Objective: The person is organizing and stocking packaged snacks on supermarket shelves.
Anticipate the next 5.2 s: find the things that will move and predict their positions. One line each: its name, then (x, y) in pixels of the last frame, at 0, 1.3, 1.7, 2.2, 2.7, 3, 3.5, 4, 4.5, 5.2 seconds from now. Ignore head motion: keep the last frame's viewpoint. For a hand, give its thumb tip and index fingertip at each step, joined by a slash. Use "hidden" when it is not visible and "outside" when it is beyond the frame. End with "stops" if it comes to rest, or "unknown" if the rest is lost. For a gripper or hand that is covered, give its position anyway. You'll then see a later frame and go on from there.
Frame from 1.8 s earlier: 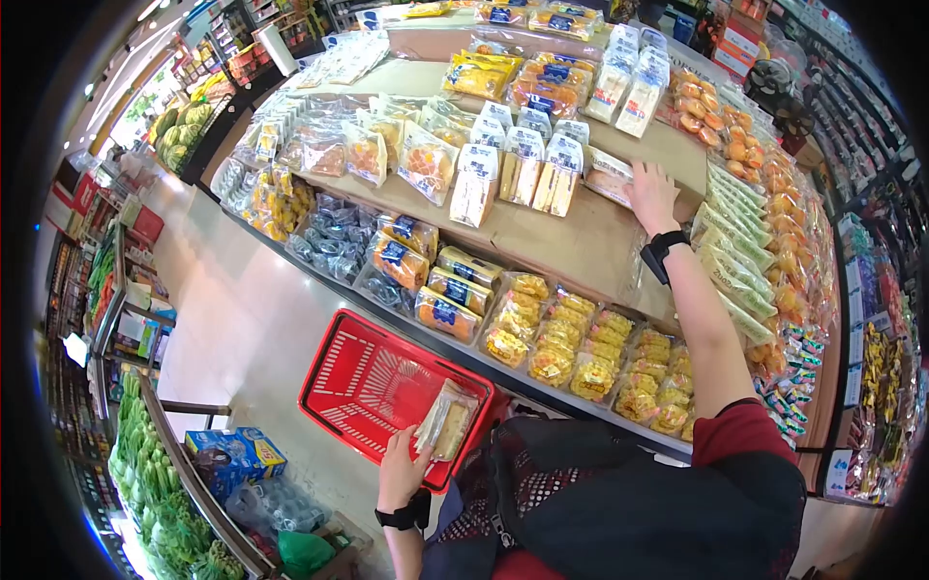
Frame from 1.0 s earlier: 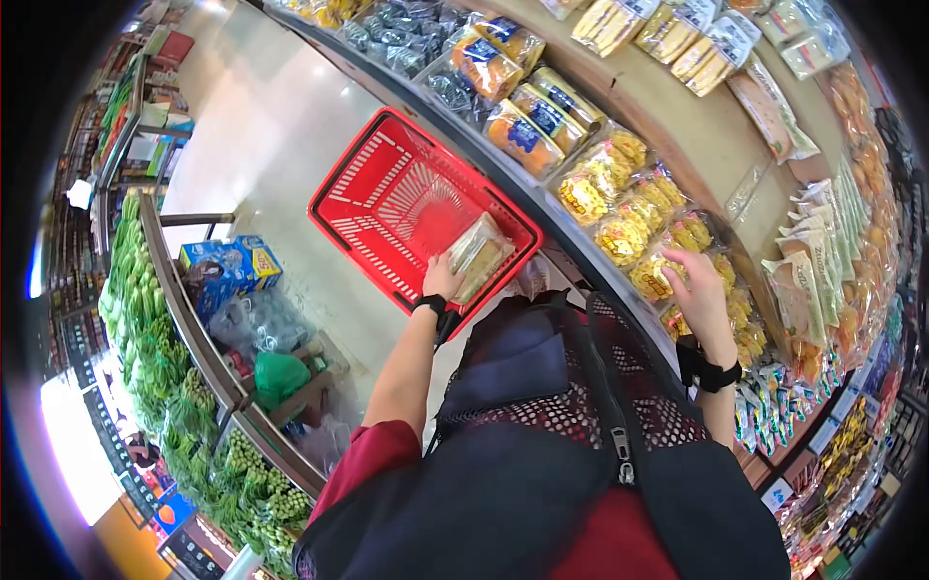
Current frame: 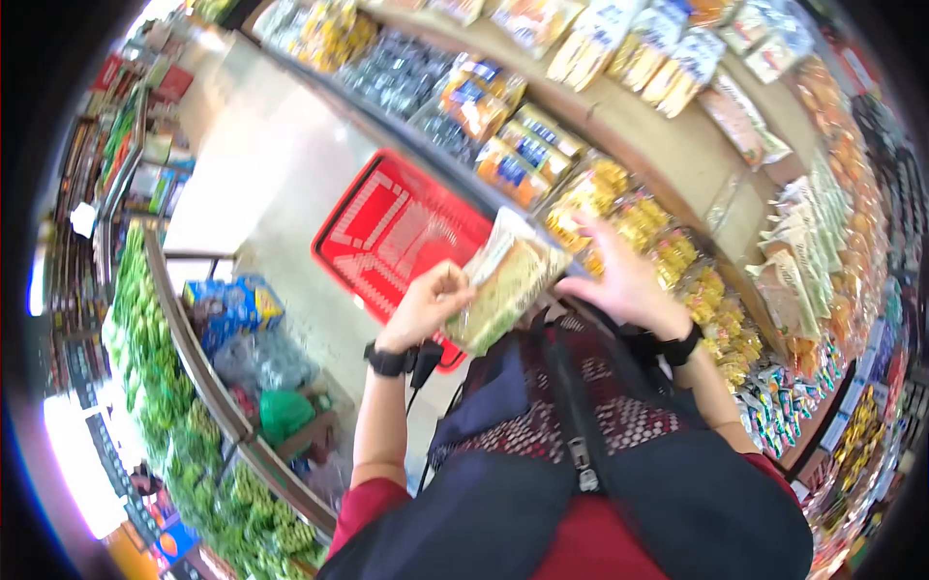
sliced bread pack with pale green top: (504, 283) (731, 128) stops
sliced bread pack with pale green top: hidden (481, 293) (481, 293) (473, 287) (470, 284) (465, 282) (533, 284) (632, 212) (721, 137) (731, 140)
sliced bread pack with pale green top: hidden hidden hidden hidden hidden hidden hidden (492, 287) (492, 287) (465, 287)
left hand: (471, 293)/(461, 293) (471, 303)/(462, 280) (444, 305)/(436, 294) (462, 303)/(446, 286) (470, 322)/(458, 303) (446, 305)/(442, 293) (514, 310)/(510, 283) (515, 263)/(505, 197) (444, 293)/(425, 256) (449, 313)/(431, 294)
right hand: (564, 288)/(576, 216) (734, 139)/(752, 139) (719, 181)/(731, 165) (643, 264)/(644, 251) (626, 274)/(629, 260) (610, 270)/(611, 251) (563, 290)/(561, 223) (666, 240)/(685, 217) (733, 151)/(749, 149) (706, 213)/(725, 188)

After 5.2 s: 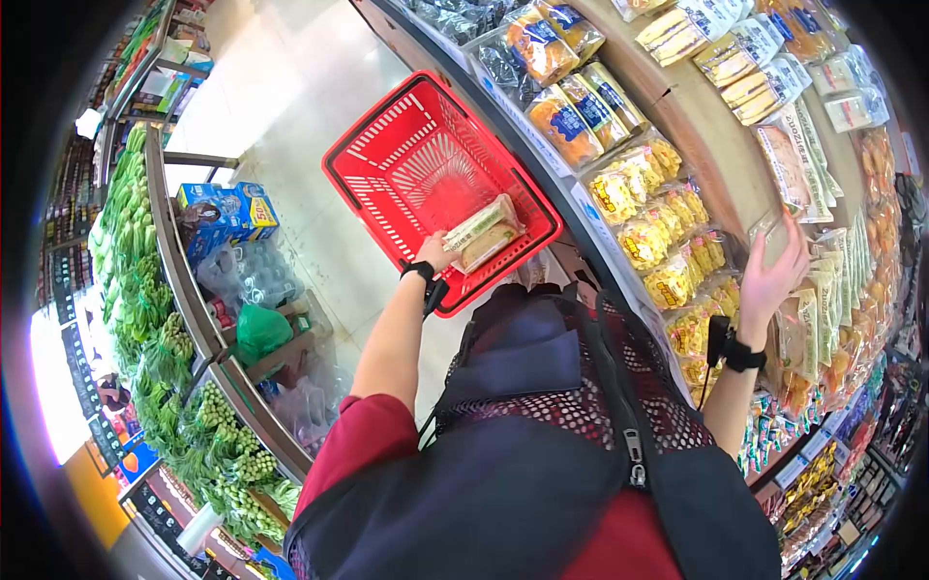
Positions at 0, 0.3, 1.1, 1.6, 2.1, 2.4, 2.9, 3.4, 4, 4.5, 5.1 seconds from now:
sliced bread pack with pale green top: (480, 232) (484, 233) (523, 226) (590, 260) (781, 176) (772, 162) (782, 179) stops
sliced bread pack with pale green top: hidden hidden hidden hidden (525, 243) (525, 243) (485, 229) (487, 230) (496, 232) (569, 271) (788, 190)
left hand: (459, 256)/(443, 232) (469, 258)/(463, 243) (469, 222)/(471, 228) (591, 253)/(590, 248) (491, 224)/(492, 192) (471, 238)/(470, 213) (451, 245)/(438, 232) (468, 245)/(444, 229) (449, 227)/(451, 235) (536, 237)/(529, 247) (481, 196)/(492, 190)
right hand: (763, 232)/(787, 216) (766, 269)/(786, 252) (665, 200)/(686, 165) (627, 278)/(634, 227) (798, 213)/(814, 215) (784, 189)/(803, 189) (732, 226)/(744, 207) (720, 280)/(725, 267) (633, 242)/(646, 206) (612, 288)/(624, 228) (795, 227)/(813, 226)

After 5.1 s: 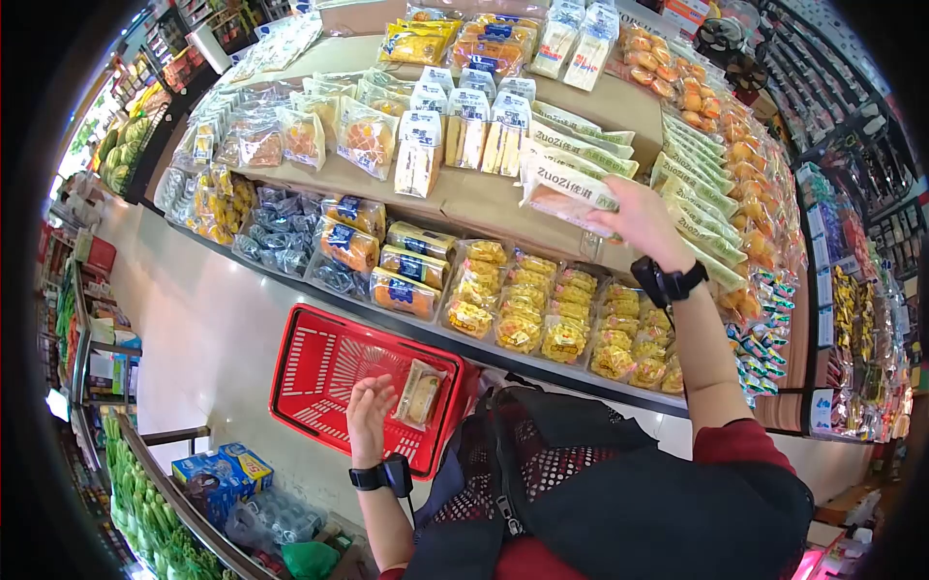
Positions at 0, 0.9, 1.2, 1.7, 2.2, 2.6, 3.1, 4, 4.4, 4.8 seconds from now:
sliced bread pack with pale green top: (420, 394) (414, 393) (422, 387) (417, 393) (402, 379) (475, 351) (556, 204) (567, 215) stops
left hand: (366, 391)/(372, 382) (400, 412)/(385, 407) (414, 406)/(396, 397) (400, 408)/(394, 407) (372, 416)/(368, 405) (420, 384)/(409, 353) (388, 406)/(370, 384) (413, 419)/(394, 406) (416, 413)/(393, 401) (418, 416)/(406, 412)
right hand: (588, 221)/(606, 199) (541, 294)/(535, 276) (565, 312)/(561, 299) (549, 319)/(548, 308) (451, 397)/(415, 346) (507, 363)/(503, 332) (564, 220)/(574, 188) (538, 324)/(527, 306) (553, 337)/(543, 322) (552, 345)/(542, 332)

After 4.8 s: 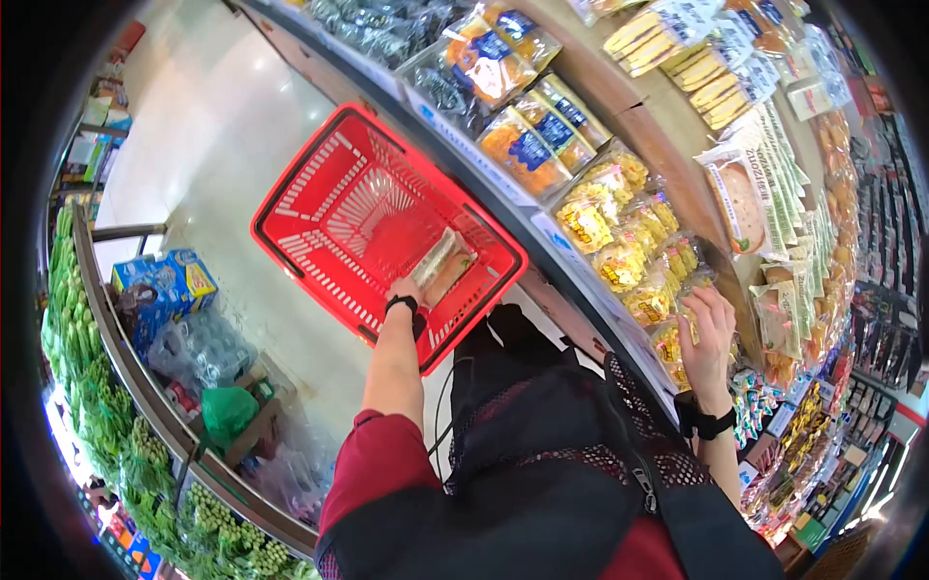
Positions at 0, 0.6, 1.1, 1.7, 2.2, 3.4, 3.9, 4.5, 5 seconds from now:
sliced bread pack with pale green top: (441, 267) (471, 271) (681, 283) (835, 160) (830, 145) hidden (833, 155) stops
left hand: (423, 295)/(409, 284) (432, 311)/(430, 296) (616, 340)/(641, 300) (529, 316)/(525, 283) (539, 307)/(537, 278) (422, 284)/(406, 266) (419, 290)/(396, 267) (417, 288)/(405, 282) (411, 298)/(404, 287)
right hand: (684, 319)/(688, 302) (622, 306)/(638, 260) (715, 318)/(724, 284) (840, 179)/(848, 176) (836, 164)/(850, 154) (686, 341)/(689, 324) (692, 355)/(694, 338) (683, 354)/(687, 339) (665, 327)/(668, 293)

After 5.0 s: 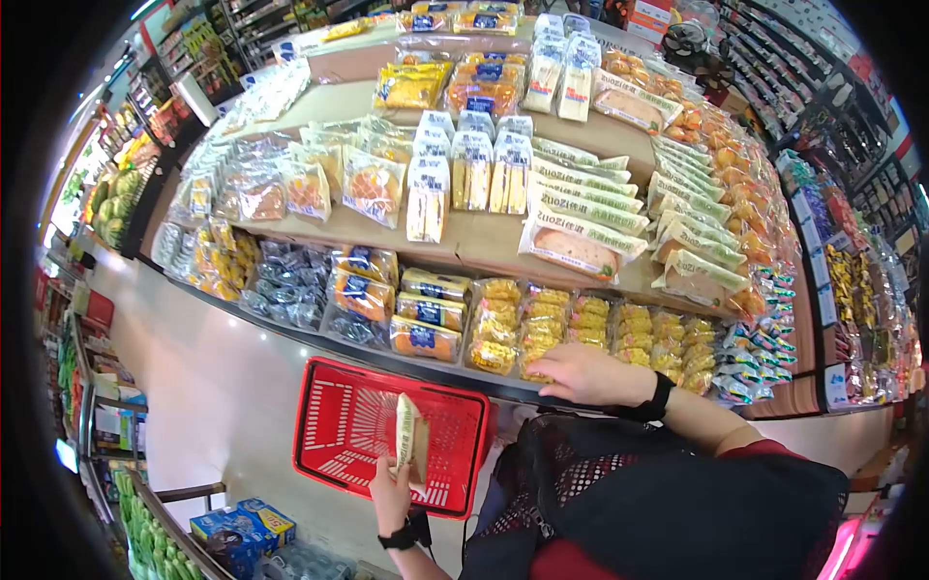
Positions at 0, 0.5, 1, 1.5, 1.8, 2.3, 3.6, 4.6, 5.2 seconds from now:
sliced bread pack with pale green top: (411, 439) (547, 391) (627, 111) (633, 119) stops
yellow pastry in clear wrapper: (539, 362) (539, 362) (539, 362) (539, 362) (539, 362) (582, 363) (441, 448) (445, 455) hidden
yellow pastry in clear wrapper: (493, 357) (493, 357) (493, 357) (493, 357) (493, 357) (493, 357) (541, 368) (414, 441) (435, 435)
left hand: (403, 466)/(396, 462) (535, 417)/(531, 395) (489, 442)/(474, 424) (497, 460)/(485, 449) (496, 449)/(484, 436) (503, 447)/(486, 433) (433, 449)/(425, 449) (417, 445)/(421, 440) (431, 437)/(427, 440)
right hand: (546, 396)/(532, 374) (595, 393)/(577, 362) (653, 130)/(657, 110) (643, 116)/(641, 94) (605, 337)/(603, 323) (592, 353)/(594, 343) (571, 368)/(573, 364) (594, 353)/(596, 331) (596, 356)/(595, 349)

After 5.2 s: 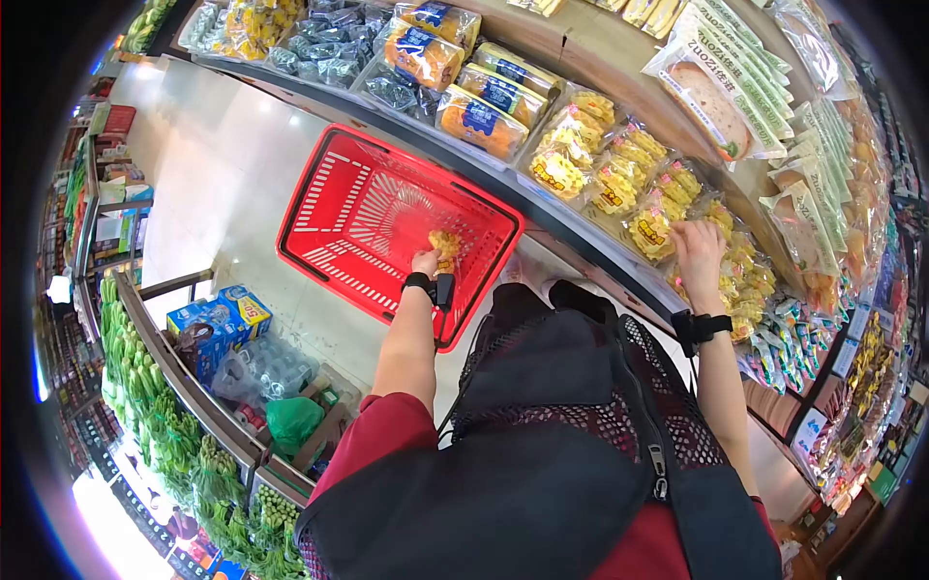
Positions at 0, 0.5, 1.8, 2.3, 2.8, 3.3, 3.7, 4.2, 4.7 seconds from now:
yellow pastry in clear wrapper: (444, 248) (461, 259) hidden hidden hidden hidden hidden hidden hidden
yellow pastry in clear wrapper: (653, 232) (609, 260) (443, 257) (448, 262) hidden hidden hidden hidden hidden
yellow pastry in clear wrapper: (613, 193) (613, 193) (640, 211) (542, 244) (438, 258) (440, 256) hidden hidden hidden
yellow pastry in clear wrapper: (557, 174) (557, 174) (557, 174) (557, 174) (557, 174) (557, 174) (575, 178) (479, 212) (438, 267)
left hand: (439, 248)/(433, 251) (545, 257)/(548, 221) (424, 256)/(414, 254) (529, 256)/(535, 228) (430, 263)/(425, 263) (431, 278)/(404, 262) (467, 244)/(456, 227) (473, 226)/(476, 211) (434, 274)/(426, 256)
right hand: (673, 237)/(676, 228) (644, 247)/(638, 240) (670, 217)/(669, 211) (601, 250)/(590, 244) (634, 259)/(627, 253) (624, 216)/(628, 193) (604, 184)/(607, 181) (629, 230)/(623, 210) (662, 256)/(656, 248)

